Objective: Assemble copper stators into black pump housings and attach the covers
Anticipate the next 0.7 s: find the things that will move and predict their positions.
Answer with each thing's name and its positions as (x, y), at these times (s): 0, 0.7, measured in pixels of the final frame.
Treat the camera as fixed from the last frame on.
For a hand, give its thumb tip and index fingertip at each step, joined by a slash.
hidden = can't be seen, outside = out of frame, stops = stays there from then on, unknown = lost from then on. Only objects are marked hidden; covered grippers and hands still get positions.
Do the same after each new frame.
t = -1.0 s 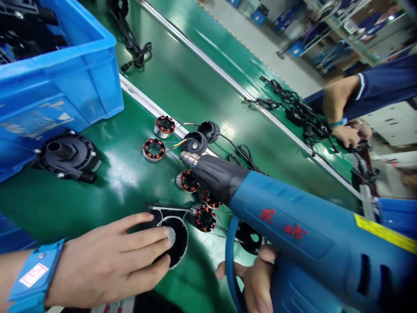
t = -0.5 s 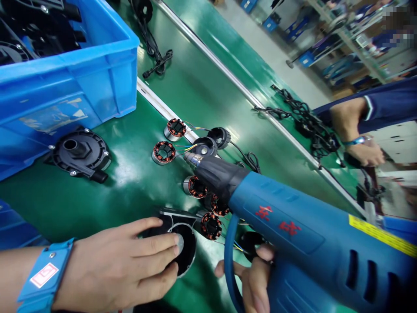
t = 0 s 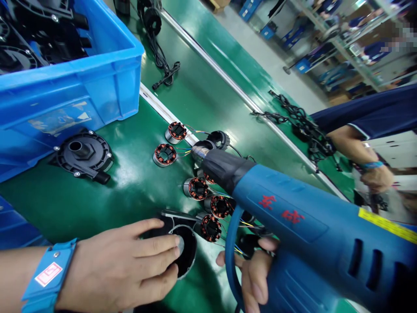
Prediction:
blue heat gun: (300, 217) (294, 180)
right hand: outside/(264, 240) (296, 263)/(269, 206)

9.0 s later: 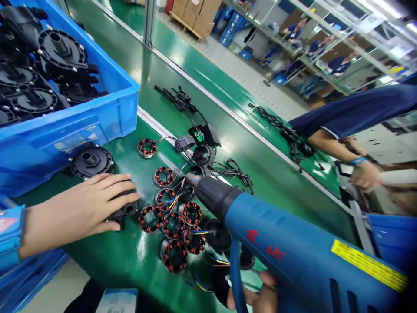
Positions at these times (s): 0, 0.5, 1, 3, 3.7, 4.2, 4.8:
blue heat gun: hidden hidden (261, 184) outside hidden hidden hidden
black power adapter with cable: (205, 136) (205, 136) (205, 136) (205, 136) (234, 154) (228, 144) (251, 152)
left hand: (122, 229)/(145, 199) (124, 218)/(140, 201) (127, 213)/(138, 199) (124, 217)/(135, 199) (122, 217)/(134, 198) (125, 217)/(136, 200) (122, 213)/(136, 198)

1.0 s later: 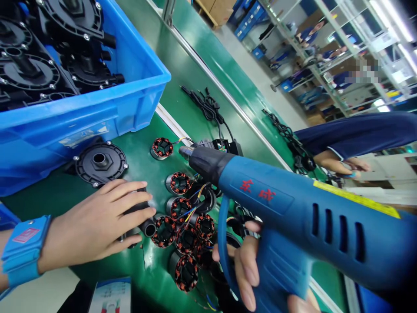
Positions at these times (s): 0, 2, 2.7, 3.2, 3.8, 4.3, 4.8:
blue heat gun: (283, 204) outside hidden hidden hidden hidden hidden
black pump housing: (136, 217) (131, 223) (130, 221) (130, 224) (130, 226) (120, 208) (118, 236)
black ribbed cover with cable: (223, 283) (223, 283) (223, 283) (223, 283) (223, 283) (223, 283) outside
black power adapter with cable: (225, 147) (225, 147) (251, 165) (236, 149) (257, 159) stops
left hand: (141, 232)/(155, 214) (136, 234)/(151, 214) (133, 231)/(150, 213) (138, 234)/(151, 215) (133, 228)/(152, 213) (108, 225)/(123, 187) (104, 272)/(96, 221)

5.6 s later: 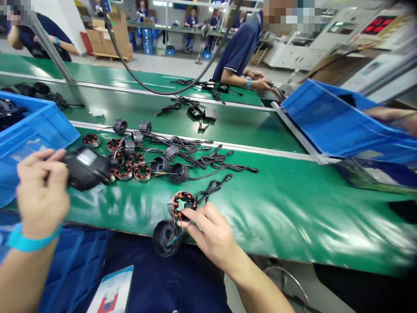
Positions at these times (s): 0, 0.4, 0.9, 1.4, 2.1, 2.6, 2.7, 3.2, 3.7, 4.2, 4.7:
black pump housing: (132, 192) (165, 200) (164, 199) (162, 199) (164, 201) (166, 195) (168, 200) (166, 197) (161, 195) (165, 203) (166, 203)
copper-wound stator: (183, 206) (189, 201) (177, 196) (170, 200) (168, 201) (169, 194) (169, 200) (166, 196) (160, 193) (166, 202) (166, 202)
black ribbed cover with cable: (167, 238) (172, 243) (165, 236) (164, 239) (162, 239) (164, 234) (162, 239) (160, 233) (207, 232) (217, 199) (187, 178)
right hand: (184, 221)/(182, 212) (191, 217)/(188, 208) (177, 210)/(175, 206) (164, 213)/(171, 211) (161, 227)/(177, 194) (167, 213)/(175, 190) (165, 213)/(170, 194) (170, 240)/(170, 226) (204, 293)/(205, 206) (192, 202)/(219, 181) (181, 193)/(186, 161)

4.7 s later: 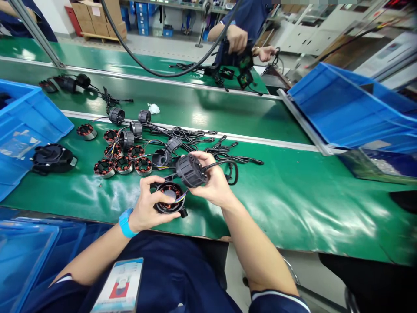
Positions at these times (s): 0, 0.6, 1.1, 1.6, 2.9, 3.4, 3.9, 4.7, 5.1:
black pump housing: (169, 198) (171, 202) (179, 201) (181, 203) hidden hidden hidden hidden hidden
black pump housing: (53, 157) (53, 157) (53, 157) (53, 157) (53, 157) (61, 160) (28, 165) (147, 182) (174, 186)
black ribbed cover with cable: (192, 171) (179, 188) (180, 196) (180, 200) hidden hidden hidden hidden hidden
copper-wound stator: (143, 165) (143, 165) (143, 165) (143, 165) (143, 165) (143, 165) (143, 165) (178, 196) (182, 186)
black ribbed cover with cable: (183, 166) (183, 166) (183, 166) (183, 166) (183, 166) (183, 166) (174, 208) (146, 229) (166, 229)
left hand: (177, 211)/(169, 199) (163, 209)/(166, 201) (186, 215)/(189, 166) (180, 217)/(192, 185) (135, 169)/(128, 155) (87, 142)/(69, 141) (71, 144)/(63, 161) (161, 191)/(131, 167) (185, 199)/(166, 171)
right hand: (186, 188)/(191, 154) (177, 207)/(172, 172) (178, 218)/(172, 172) (185, 206)/(181, 172) (213, 118)/(219, 114) (262, 165)/(262, 156) (190, 210)/(180, 196) (177, 210)/(182, 203) (172, 200)/(182, 173)

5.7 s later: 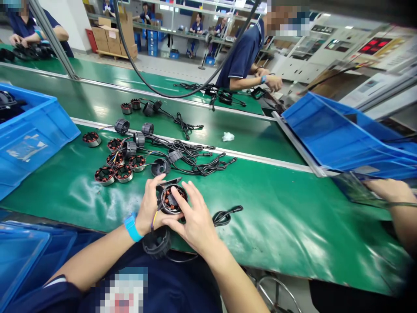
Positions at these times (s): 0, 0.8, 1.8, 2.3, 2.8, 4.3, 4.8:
black pump housing: (169, 197) (156, 186) (175, 211) (174, 214) (171, 210) (336, 208) (333, 188)
copper-wound stator: (173, 199) (159, 183) (176, 209) (174, 213) hidden hidden hidden
black ribbed cover with cable: (156, 242) (154, 225) (194, 186) (185, 197) (178, 201) (379, 212) (356, 187)
left hand: (182, 212)/(163, 176) (172, 184)/(152, 175) (182, 230)/(174, 216) (165, 224)/(166, 215) (159, 222)/(162, 214) (213, 154)/(198, 141) (215, 161)/(197, 163)
right hand: (164, 222)/(174, 191) (146, 281)/(140, 238) (185, 200)/(184, 171) (181, 214)/(178, 183) (178, 226)/(173, 185) (384, 216)/(352, 202) (360, 184)/(354, 191)

